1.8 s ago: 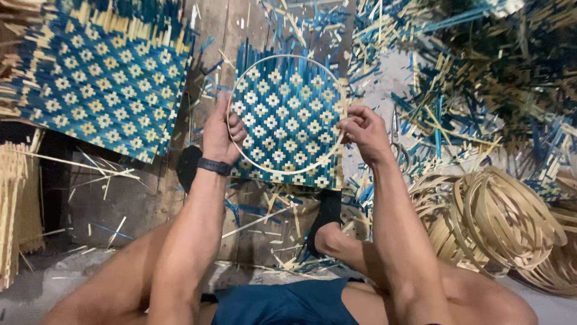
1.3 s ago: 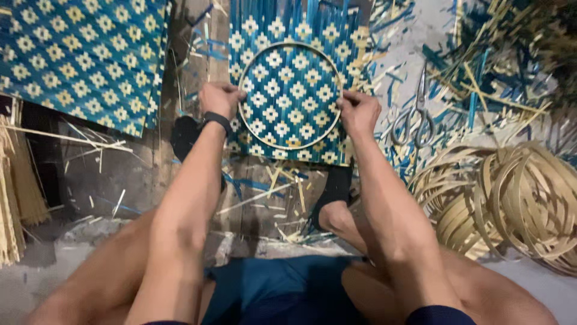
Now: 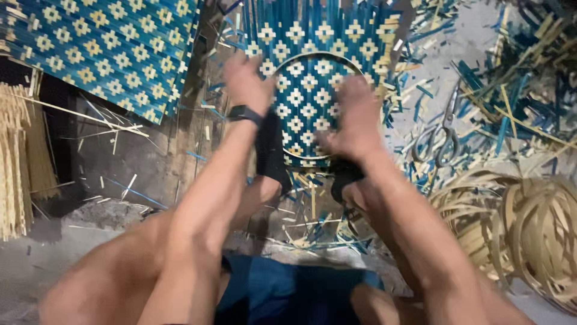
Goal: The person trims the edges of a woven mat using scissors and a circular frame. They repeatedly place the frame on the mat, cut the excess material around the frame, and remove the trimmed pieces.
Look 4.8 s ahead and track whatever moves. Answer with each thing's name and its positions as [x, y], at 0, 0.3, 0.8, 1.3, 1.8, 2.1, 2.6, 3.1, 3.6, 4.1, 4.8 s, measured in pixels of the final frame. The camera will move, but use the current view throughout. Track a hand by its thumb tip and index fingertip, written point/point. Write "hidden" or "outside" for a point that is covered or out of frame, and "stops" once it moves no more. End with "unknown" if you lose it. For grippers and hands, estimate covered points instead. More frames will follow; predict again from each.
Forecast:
blue and cream woven mat: [316, 95] [330, 85] [337, 84] [321, 81] [333, 95] [332, 93] [330, 105] [339, 101] [326, 105] [352, 65] [329, 100]
thin bamboo hoop: [319, 105] [326, 103] [329, 103] [321, 106] [326, 107] [325, 102] [324, 110] [332, 108] [325, 107] [341, 54] [317, 106]
large metal scissors: [444, 129] [444, 129] [444, 129] [444, 129] [444, 129] [444, 129] [444, 129] [444, 129] [444, 129] [444, 129] [429, 139]
left hand: [278, 77]/[268, 62] [326, 46]/[324, 43] [327, 61]/[342, 37] [371, 118]/[402, 110] [337, 54]/[338, 48] [338, 49]/[327, 54] [343, 49]/[324, 60] [310, 38]/[302, 36] [287, 56]/[284, 72] [321, 79]/[291, 62] [305, 125]/[348, 96]
right hand: [323, 135]/[340, 94] [295, 148]/[298, 109] [300, 137]/[305, 112] [351, 58]/[347, 51] [353, 65]/[352, 55] [367, 70]/[361, 62] [367, 73]/[363, 84] [320, 44]/[326, 49] [307, 41]/[321, 41] [517, 162]/[516, 169] [415, 163]/[421, 158]

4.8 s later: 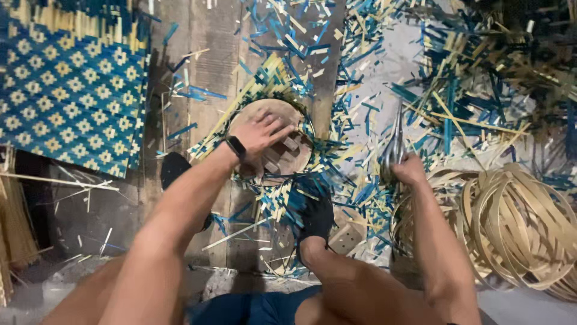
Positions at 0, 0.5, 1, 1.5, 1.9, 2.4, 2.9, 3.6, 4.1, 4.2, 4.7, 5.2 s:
blue and cream woven mat: [272, 137] [282, 140] [281, 144] [282, 148] [283, 149] [282, 150] [285, 150] [286, 152] [289, 155] stops
thin bamboo hoop: [270, 141] [281, 141] [281, 144] [282, 148] [283, 149] [282, 150] [285, 150] [286, 152] [289, 155] stops
round wooden mold: [270, 140] [280, 141] [280, 143] [282, 147] [283, 149] [282, 150] [285, 150] [286, 152] [289, 155] stops
large metal scissors: [395, 146] [365, 189] [343, 169] [337, 152] [332, 143] hidden hidden hidden [333, 140] [331, 136] [338, 128] [334, 131]
blue and cream woven offcut: hidden hidden hidden hidden [339, 135] [341, 139] [373, 164] [352, 137] [357, 140] [357, 138] [379, 141] [379, 140]
left hand: [265, 159]/[296, 127] [300, 162]/[286, 116] [306, 165]/[289, 123] [305, 172]/[297, 130] [303, 172]/[297, 132] [296, 186]/[306, 145] [308, 159]/[281, 129] [301, 179]/[303, 135] [306, 176]/[289, 132] [308, 169]/[274, 129] [305, 179]/[296, 130] [288, 186]/[305, 139]
right hand: [389, 170]/[395, 164] [357, 195]/[369, 183] [346, 172]/[351, 170] [349, 171]/[362, 157] [343, 157]/[358, 144] [357, 139]/[364, 132] [358, 137]/[363, 136] [344, 135]/[349, 130] [354, 157]/[354, 141] [357, 156]/[355, 144] [353, 141]/[356, 126] [350, 139]/[359, 119]

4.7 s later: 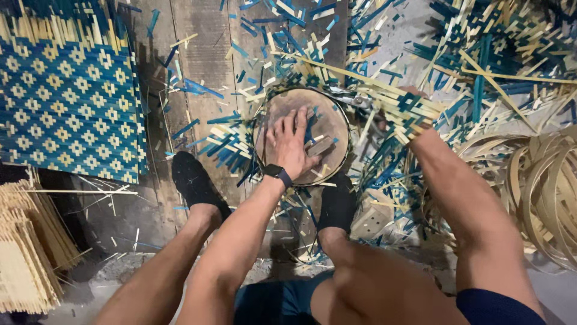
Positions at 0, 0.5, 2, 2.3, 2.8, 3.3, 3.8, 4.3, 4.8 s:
blue and cream woven mat: [301, 135] [298, 139] [290, 138] [288, 136] [288, 141] [288, 141] [287, 143] [289, 144] [298, 144]
thin bamboo hoop: [301, 135] [298, 139] [290, 138] [288, 136] [288, 141] [288, 141] [287, 143] [289, 144] [298, 144]
round wooden mold: [301, 135] [298, 139] [290, 138] [288, 136] [288, 141] [288, 141] [287, 143] [289, 144] [298, 144]
large metal scissors: [352, 97] [347, 102] [335, 102] [337, 95] [349, 106] [332, 101] [324, 99] [366, 102] [407, 105]
blue and cream woven offcut: [401, 108] [402, 106] [424, 114] [427, 92] [420, 110] [429, 102] [431, 84] [449, 28] hidden
left hand: [318, 160]/[302, 107] [300, 169]/[313, 118] [318, 146]/[284, 111] [319, 149]/[286, 110] [316, 154]/[292, 115] [314, 164]/[299, 120] [302, 169]/[309, 137] [311, 154]/[304, 129] [285, 84]/[278, 98]
right hand: [371, 111]/[374, 93] [366, 108]/[376, 84] [355, 120]/[368, 100] [360, 104]/[374, 86] [363, 118]/[379, 102] [355, 111]/[370, 93] [348, 110]/[363, 101] [447, 89]/[466, 83] [393, 132]/[406, 116]

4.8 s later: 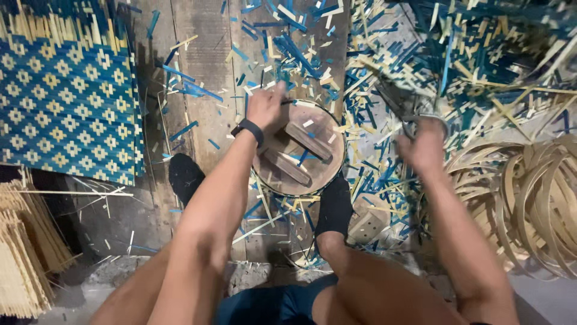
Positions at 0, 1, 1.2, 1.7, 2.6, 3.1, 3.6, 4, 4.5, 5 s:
blue and cream woven mat: [297, 148] [300, 147] [299, 148] [298, 147] [297, 123] [283, 113] outside outside stops
thin bamboo hoop: [297, 148] [300, 147] [299, 148] [298, 147] [297, 123] [283, 113] outside outside stops
round wooden mold: [297, 148] [300, 148] [298, 149] [298, 150] [290, 125] [341, 145] [394, 150] [299, 142] [277, 123] [277, 123]
large metal scissors: [406, 113] [419, 127] stops
blue and cream woven mat: [61, 107] [61, 107] [61, 107] [61, 107] [61, 107] [61, 107] [61, 107] [61, 107] [44, 93] outside
left hand: [285, 88]/[278, 102] [257, 138]/[251, 137] [256, 146]/[250, 144] [282, 195]/[280, 196] [279, 169]/[264, 157] [224, 134]/[225, 126] [221, 105]/[231, 99] [257, 137]/[257, 131] [142, 133]/[92, 120] [66, 139]/[45, 121]
right hand: [391, 139]/[405, 124] [389, 120]/[386, 119] [352, 150]/[351, 151] [343, 155]/[346, 156] [307, 158]/[344, 115] [360, 132]/[343, 126] [415, 135]/[390, 122] [351, 143]/[326, 137] [334, 157]/[326, 157] [341, 148]/[331, 149]

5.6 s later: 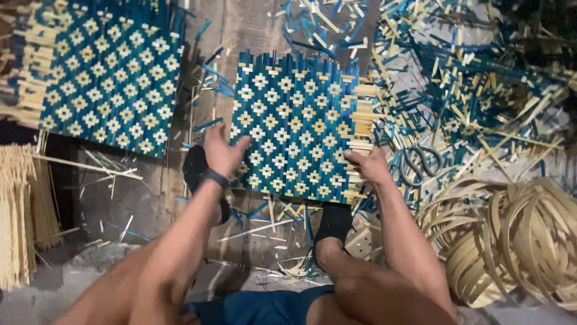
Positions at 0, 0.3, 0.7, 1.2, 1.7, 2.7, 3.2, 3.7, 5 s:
blue and cream woven mat: [296, 131] [307, 135] [315, 137] stops
thin bamboo hoop: hidden hidden hidden outside outside [356, 159] [333, 161] [322, 148] [310, 131]
left hand: [252, 145]/[246, 137] [252, 140]/[244, 139] [239, 128]/[220, 117] [219, 119]/[207, 109] [253, 123]/[236, 104] [255, 105]/[253, 132] [260, 113]/[266, 109] [243, 106]/[245, 127] [264, 126]/[258, 124]
right hand: [347, 154]/[348, 152] [365, 159]/[372, 150] outside [542, 288]/[548, 286] outside [482, 108]/[474, 141] [442, 129]/[401, 137] [411, 115]/[406, 141] [361, 125]/[364, 126]

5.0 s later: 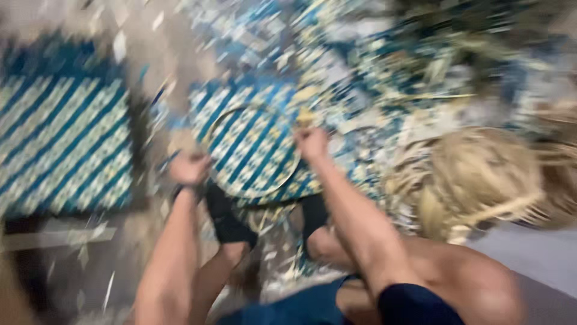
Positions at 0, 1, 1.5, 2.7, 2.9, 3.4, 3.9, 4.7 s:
blue and cream woven mat: [254, 144] [271, 132] [276, 139] [269, 157] [263, 159] [250, 142] [261, 151] [269, 170]
thin bamboo hoop: [253, 151] [264, 151] [266, 158] [264, 161] [259, 162] [246, 143] [258, 150] hidden
left hand: [210, 157]/[204, 157] [242, 126]/[243, 117] [249, 115]/[249, 108] [235, 127]/[230, 132] [227, 127]/[224, 138] [219, 122]/[211, 129] [235, 119]/[226, 133] [228, 196]/[239, 182]
right hand: [295, 133]/[298, 133] [258, 197]/[255, 158] [258, 165]/[256, 147] [288, 116]/[288, 129] [287, 117]/[287, 132] [355, 107]/[353, 111] [548, 288]/[551, 287] [357, 163]/[364, 158]

